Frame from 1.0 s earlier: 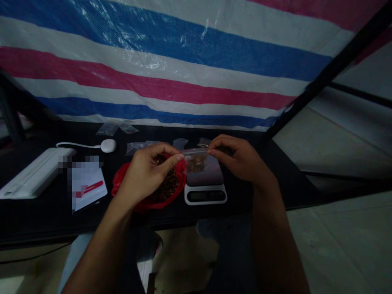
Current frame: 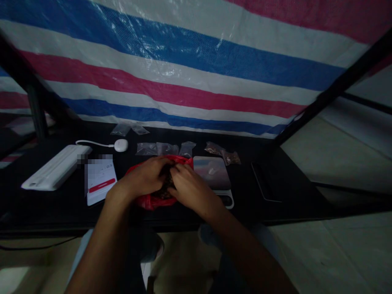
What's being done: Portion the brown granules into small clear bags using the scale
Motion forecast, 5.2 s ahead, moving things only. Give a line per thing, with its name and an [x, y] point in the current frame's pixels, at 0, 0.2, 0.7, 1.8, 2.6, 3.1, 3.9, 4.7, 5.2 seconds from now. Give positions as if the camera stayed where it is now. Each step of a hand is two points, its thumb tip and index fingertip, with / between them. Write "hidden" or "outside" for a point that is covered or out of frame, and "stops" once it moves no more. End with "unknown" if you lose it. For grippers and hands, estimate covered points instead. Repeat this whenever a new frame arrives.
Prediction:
right hand: [169, 185]/[168, 175] [174, 178]/[170, 172] [175, 173]/[169, 175] [214, 165]/[210, 163] [216, 156]/[208, 157] [224, 173]/[220, 174] [225, 154]/[220, 152] [223, 183]/[225, 187] [222, 173]/[219, 174]

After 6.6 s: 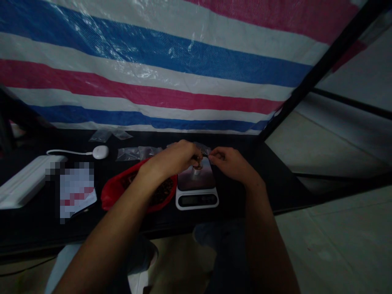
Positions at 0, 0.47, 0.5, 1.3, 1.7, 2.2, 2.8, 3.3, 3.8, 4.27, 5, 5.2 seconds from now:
left hand: [196, 164]/[201, 169] [196, 166]/[202, 170] [196, 166]/[202, 169] [195, 166]/[202, 167] [195, 165]/[203, 168] [197, 165]/[204, 167] [197, 163]/[203, 166] [196, 163]/[203, 161] [170, 167]/[178, 164] [164, 176]/[168, 177] [196, 152]/[204, 142] [201, 157]/[208, 145]
right hand: [210, 157]/[208, 160] [203, 165]/[200, 167] [203, 165]/[200, 167] [203, 165]/[199, 168] [203, 166]/[201, 168] [204, 166]/[200, 167] [209, 166]/[206, 168] [203, 168]/[197, 170] [206, 162]/[202, 162] [213, 155]/[207, 157] [251, 182]/[262, 191] [251, 182]/[265, 190]

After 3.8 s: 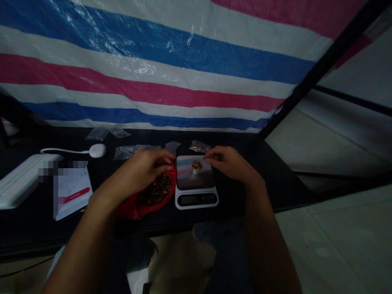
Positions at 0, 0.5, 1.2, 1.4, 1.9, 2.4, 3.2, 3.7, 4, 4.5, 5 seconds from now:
small clear zip bag of brown granules: [199, 146] [199, 146] [199, 146] [207, 146] [205, 138] [186, 125] [178, 167] [177, 169] [186, 165] [190, 172] hidden
left hand: [170, 165]/[177, 162] [163, 175]/[167, 176] [196, 150]/[204, 140] [201, 155]/[208, 143] [204, 147]/[206, 139] [189, 125]/[186, 114] [180, 170]/[183, 155] [177, 178]/[186, 161] [189, 171]/[192, 157] [190, 184]/[195, 160] [200, 170]/[202, 168]
right hand: [207, 161]/[203, 161] [214, 154]/[208, 156] [252, 180]/[263, 189] [251, 180]/[266, 188] [252, 182]/[264, 188] [254, 182]/[262, 189] [255, 190]/[263, 190] stops

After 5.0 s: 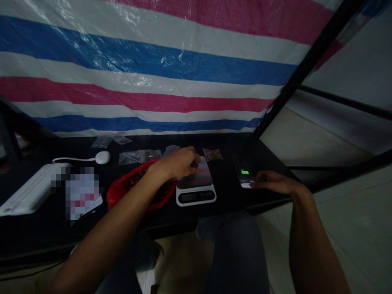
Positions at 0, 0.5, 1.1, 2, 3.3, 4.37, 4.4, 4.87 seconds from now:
small clear zip bag of brown granules: hidden hidden [181, 168] [176, 170] [165, 174] [161, 173] [161, 173] [148, 162]
tiny clear plastic measuring cup: [194, 165] [192, 166] [187, 168] [182, 170] [177, 173] [168, 165] [169, 164] [190, 168]
left hand: [197, 170]/[199, 168] [196, 172]/[199, 167] [189, 173]/[190, 165] [186, 175]/[186, 167] [175, 186]/[176, 162] [174, 176]/[172, 163] [173, 176]/[171, 163] [157, 161]/[156, 151]
right hand: [249, 185]/[257, 185] [249, 185]/[258, 186] [249, 184]/[258, 186] [213, 172]/[214, 165] [176, 180]/[172, 173] [173, 170]/[163, 162] [174, 169]/[164, 159] [203, 167]/[201, 156]

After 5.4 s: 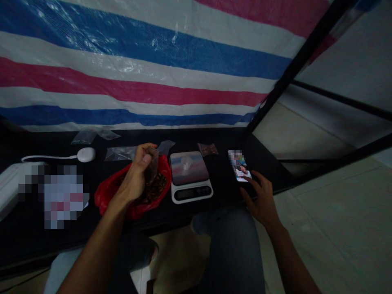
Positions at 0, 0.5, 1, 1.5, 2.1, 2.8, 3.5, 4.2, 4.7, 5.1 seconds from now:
small clear zip bag of brown granules: [151, 164] [155, 164] [154, 172] [151, 173] [149, 172] [149, 173] [152, 172] [153, 172] [148, 172] [150, 173]
left hand: [146, 151]/[157, 148] [159, 157]/[155, 154] [151, 167]/[152, 164] [148, 166]/[146, 170] [146, 162]/[147, 167] [150, 164]/[151, 166] [154, 165]/[154, 167] [158, 166]/[157, 168] [146, 167]/[144, 169] [144, 166]/[145, 170]
right hand: [241, 188]/[243, 177] [241, 187]/[242, 178] [241, 187]/[241, 179] [240, 188]/[242, 179] [240, 188]/[241, 180] [240, 188]/[242, 179] [240, 188]/[242, 179] [240, 178]/[249, 170] [234, 169]/[249, 159] [228, 163]/[249, 147]

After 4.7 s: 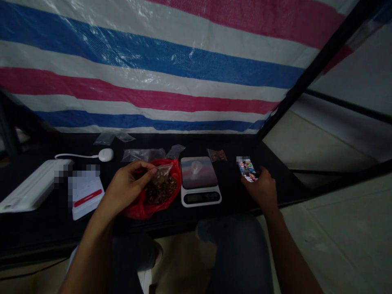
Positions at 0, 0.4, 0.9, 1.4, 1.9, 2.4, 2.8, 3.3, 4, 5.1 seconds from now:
small clear zip bag of brown granules: [162, 175] [164, 175] [172, 189] [180, 191] [201, 135] [197, 145] stops
left hand: [160, 169]/[158, 171] [159, 168]/[159, 172] [171, 179]/[172, 182] [177, 180]/[177, 186] [154, 181]/[159, 175] [154, 194]/[159, 182] [155, 194]/[159, 189] [151, 181]/[160, 181] [157, 187]/[165, 181] [157, 186]/[164, 183]
right hand: [243, 176]/[259, 167] [237, 170]/[259, 156] [174, 180]/[173, 182] [191, 182]/[193, 185] [207, 134]/[208, 135] [153, 199]/[149, 183] [161, 188]/[157, 186] [162, 179]/[159, 180] [189, 163]/[185, 162] [195, 167]/[191, 166]

